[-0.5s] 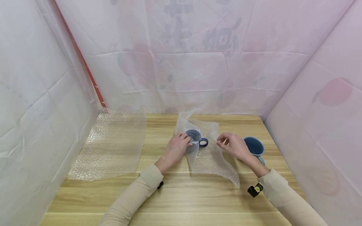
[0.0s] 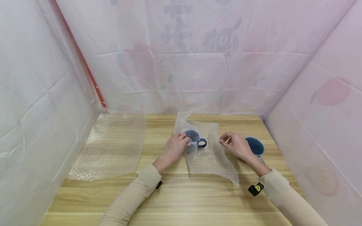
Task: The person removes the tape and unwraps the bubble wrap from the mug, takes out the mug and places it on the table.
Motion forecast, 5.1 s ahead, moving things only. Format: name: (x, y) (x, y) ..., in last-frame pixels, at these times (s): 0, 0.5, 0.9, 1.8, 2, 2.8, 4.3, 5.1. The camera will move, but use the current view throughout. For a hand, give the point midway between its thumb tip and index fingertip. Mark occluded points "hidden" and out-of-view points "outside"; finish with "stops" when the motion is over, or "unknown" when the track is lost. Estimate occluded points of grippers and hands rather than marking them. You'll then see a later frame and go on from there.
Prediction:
dark blue mug: (192, 140) (189, 140) (187, 140) (182, 140) stops
clear bubble wrap sheet: (204, 151) (202, 150) (201, 150) (198, 149) (196, 149) stops
left hand: (195, 145) (192, 145) (190, 145) (185, 145) (184, 145) stops
right hand: (227, 142) (230, 141) (231, 139) (232, 140) (232, 140) (228, 144) (225, 149) (216, 142)

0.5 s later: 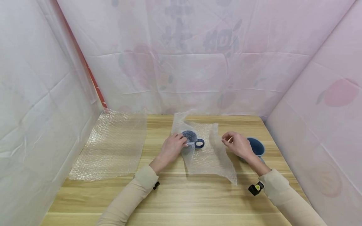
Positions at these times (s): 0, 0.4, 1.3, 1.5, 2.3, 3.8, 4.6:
dark blue mug: (189, 141) (187, 141) (183, 140) stops
clear bubble wrap sheet: (203, 150) (201, 150) (198, 149) (197, 149) stops
left hand: (192, 146) (190, 146) (185, 145) (184, 145) stops
right hand: (230, 141) (231, 139) (233, 140) (232, 141) (228, 144) (225, 149) (217, 143)

